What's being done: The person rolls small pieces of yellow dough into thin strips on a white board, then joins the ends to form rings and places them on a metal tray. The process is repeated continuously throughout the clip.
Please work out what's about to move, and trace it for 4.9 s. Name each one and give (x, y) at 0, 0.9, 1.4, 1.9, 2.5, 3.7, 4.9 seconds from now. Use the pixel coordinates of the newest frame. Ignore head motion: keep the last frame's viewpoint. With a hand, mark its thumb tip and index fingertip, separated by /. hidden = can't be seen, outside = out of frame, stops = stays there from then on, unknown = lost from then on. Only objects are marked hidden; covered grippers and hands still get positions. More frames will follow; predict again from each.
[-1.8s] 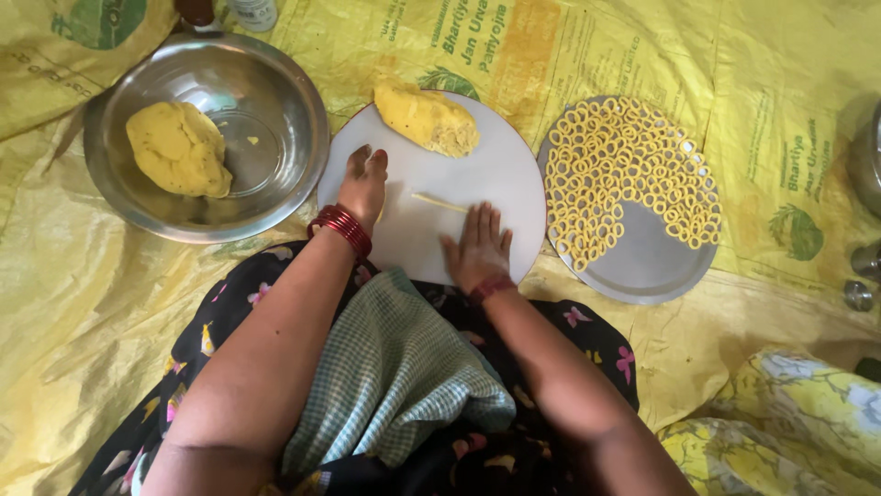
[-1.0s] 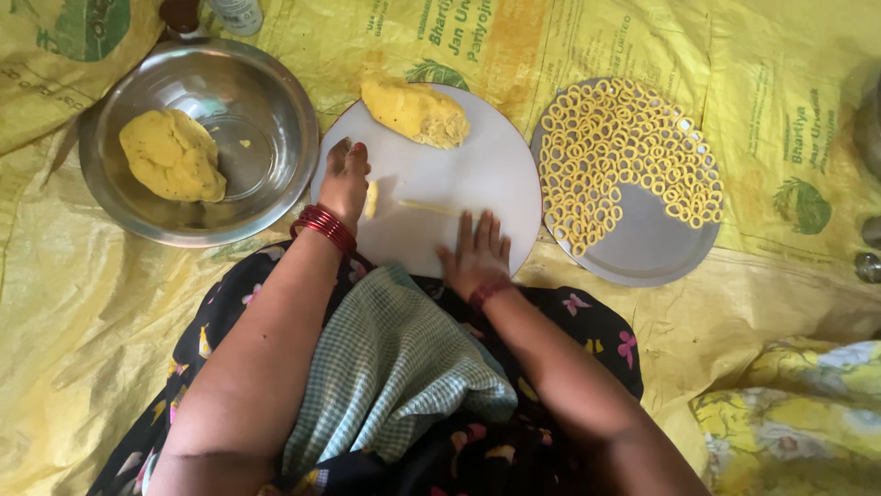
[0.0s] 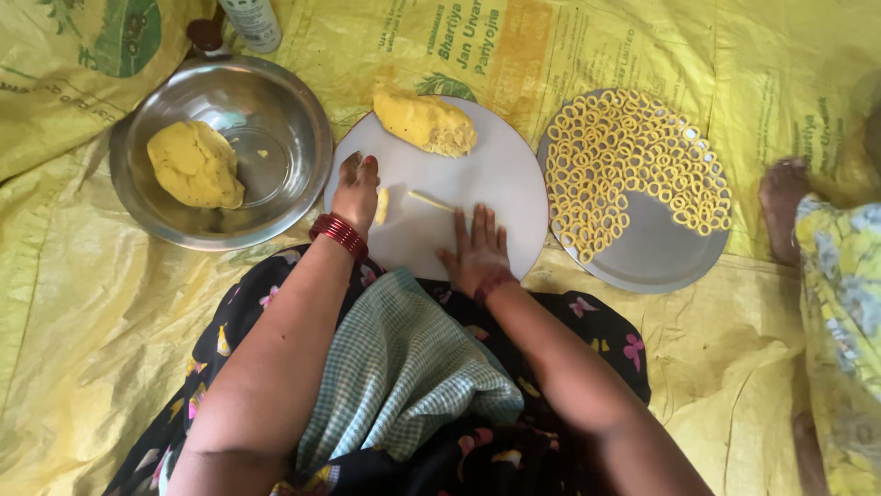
thin yellow dough strip: (443, 205) (448, 229) (441, 223) (438, 235) (456, 239) (472, 218) (476, 229)
left hand: (369, 160)/(359, 155) (358, 154)/(360, 155) outside outside (432, 222)/(429, 212) (435, 223)/(436, 222) (470, 236)/(471, 235)
right hand: (438, 254)/(462, 210) (417, 285)/(433, 237) (411, 277)/(423, 229) (440, 269)/(457, 232) (490, 226)/(494, 210) (477, 224)/(477, 216) (486, 221)/(485, 207)

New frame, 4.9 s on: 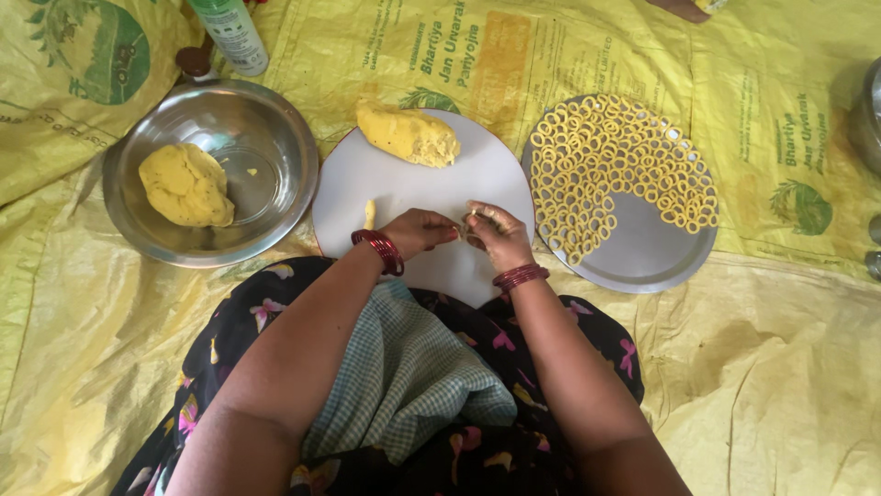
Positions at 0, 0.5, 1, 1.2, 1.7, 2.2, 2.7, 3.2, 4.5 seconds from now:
left hand: (456, 235)/(458, 235) (455, 241)/(454, 245) (446, 222)/(447, 230) (447, 229)/(444, 236) (439, 221)/(441, 226) (441, 224)/(444, 228) (442, 230)/(442, 231) (446, 223)/(442, 234) (444, 230)/(442, 230)
right hand: (472, 220)/(471, 208) (463, 230)/(454, 220) (464, 234)/(451, 212) (467, 230)/(460, 203) (461, 235)/(455, 214) (464, 230)/(463, 212) (456, 235)/(449, 224) (460, 227)/(460, 207) (460, 228)/(458, 207)

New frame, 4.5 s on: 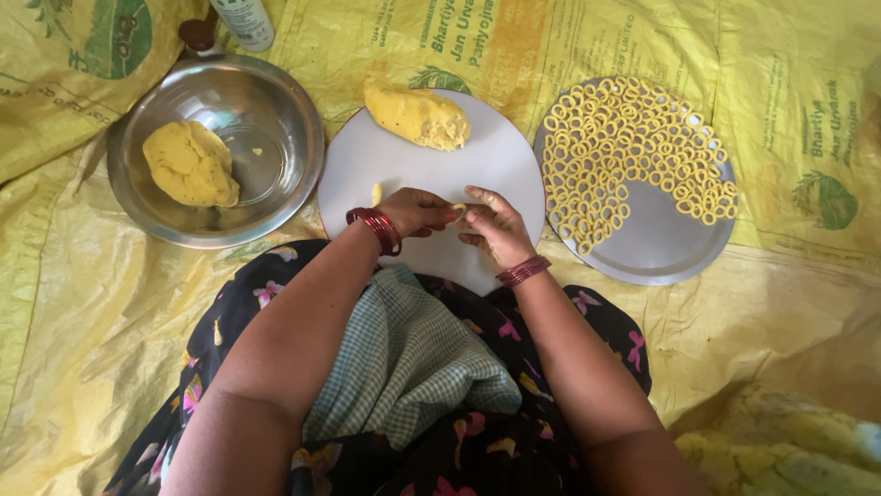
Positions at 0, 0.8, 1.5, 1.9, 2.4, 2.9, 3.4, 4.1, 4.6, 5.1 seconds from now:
thin yellow dough strip: (458, 209) (459, 213) (564, 197) (596, 257) hidden hidden hidden hidden hidden hidden
thin yellow dough strip: hidden hidden (435, 230) (433, 229) (432, 227) (428, 224) (442, 234) (435, 230) (435, 201) (443, 234)
left hand: (454, 215)/(452, 214) (450, 214)/(455, 213) (433, 227)/(427, 216) (424, 227)/(415, 213) (417, 223)/(417, 209) (393, 205)/(405, 195) (431, 228)/(434, 221) (398, 192)/(401, 179) (376, 191)/(370, 182) (379, 190)/(373, 182)
right hand: (470, 213)/(469, 191) (480, 209)/(473, 192) (572, 195)/(578, 178) (611, 247)/(616, 245) (604, 220)/(609, 214) (451, 240)/(451, 217) (447, 242)/(446, 214) (454, 253)/(455, 216) (419, 221)/(443, 180) (463, 241)/(462, 224)

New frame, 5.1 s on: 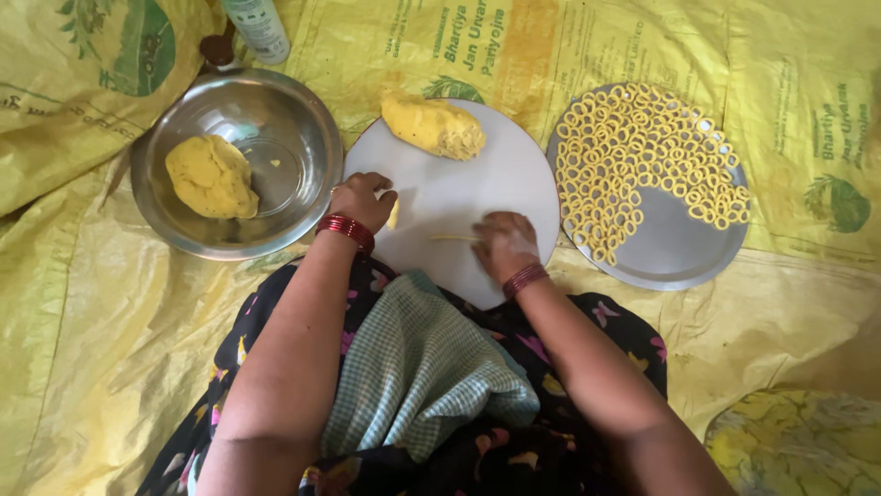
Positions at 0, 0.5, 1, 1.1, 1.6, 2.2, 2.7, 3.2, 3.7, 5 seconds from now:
thin yellow dough strip: (457, 237) (479, 231) (472, 210) (472, 213) (479, 216) (472, 228) (474, 232) (474, 230) (471, 230) (460, 213)
left hand: (393, 194)/(386, 185) (391, 193)/(385, 183) (396, 193)/(389, 183) (397, 194)/(391, 185) (391, 195)/(385, 185) (392, 195)/(384, 182) (395, 198)/(387, 186) (406, 213)/(398, 199) (410, 214)/(402, 200) (435, 232)/(441, 235)
right hand: (477, 243)/(476, 226) (506, 247)/(513, 215) (458, 236)/(488, 199) (460, 241)/(488, 203) (426, 256)/(449, 214) (420, 277)/(441, 233) (451, 268)/(451, 242) (502, 236)/(500, 223) (492, 229)/(491, 220) (483, 211)/(485, 200)

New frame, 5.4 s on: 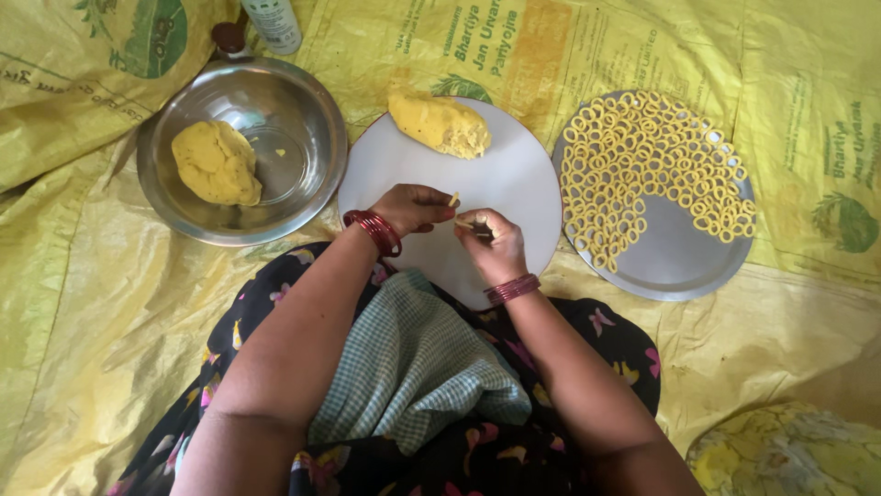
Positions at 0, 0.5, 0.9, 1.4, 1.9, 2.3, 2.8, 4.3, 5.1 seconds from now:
thin yellow dough strip: (458, 212) (463, 213) (459, 223) (455, 219) (458, 214) (459, 222) (457, 222) (613, 187) (623, 258)
left hand: (452, 213)/(451, 205) (453, 214)/(458, 210) (450, 229)/(446, 220) (452, 212)/(455, 220) (454, 216)/(456, 215) (453, 229)/(454, 226) (455, 228)/(455, 226) (435, 188)/(439, 193) (431, 195)/(432, 199)
right hand: (459, 231)/(461, 222) (465, 226)/(466, 217) (462, 231)/(462, 224) (492, 213)/(488, 212) (474, 220)/(475, 201) (466, 224)/(468, 217) (493, 215)/(498, 206) (622, 188)/(611, 187) (628, 249)/(633, 255)

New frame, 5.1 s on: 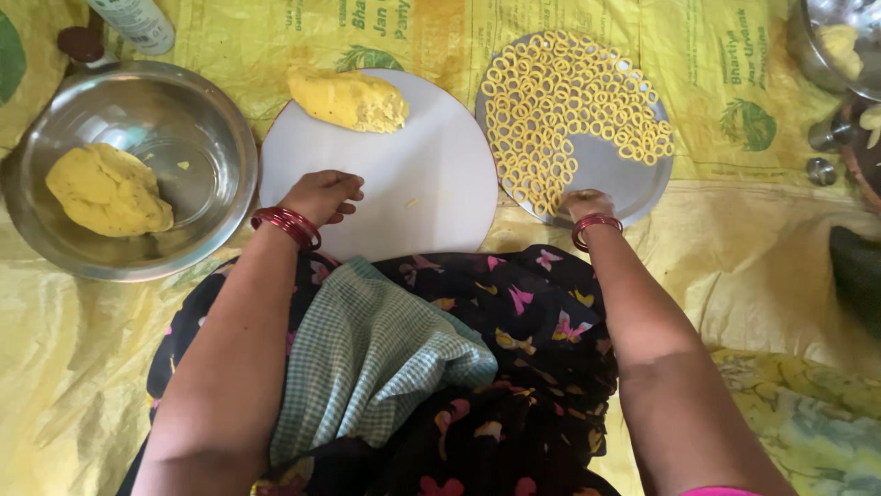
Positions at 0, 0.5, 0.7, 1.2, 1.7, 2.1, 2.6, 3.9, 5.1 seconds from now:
short thick yellow dough piece: (312, 190) (312, 190) (312, 190) (312, 190) (312, 190) (323, 196) (406, 223) (437, 203) hidden
left hand: (354, 182)/(359, 186) (367, 199)/(364, 201) (368, 207)/(362, 207) (342, 193)/(334, 190) (315, 185)/(310, 187) (328, 215)/(316, 206) (401, 228)/(397, 214) (359, 193)/(356, 191) (352, 216)/(343, 200)
right hand: (567, 197)/(573, 202) (459, 213)/(456, 198) (414, 221)/(413, 209) (420, 216)/(418, 207) (427, 219)/(420, 214) (449, 202)/(444, 194) (416, 208)/(409, 214) (395, 255)/(427, 207) (386, 243)/(405, 198)

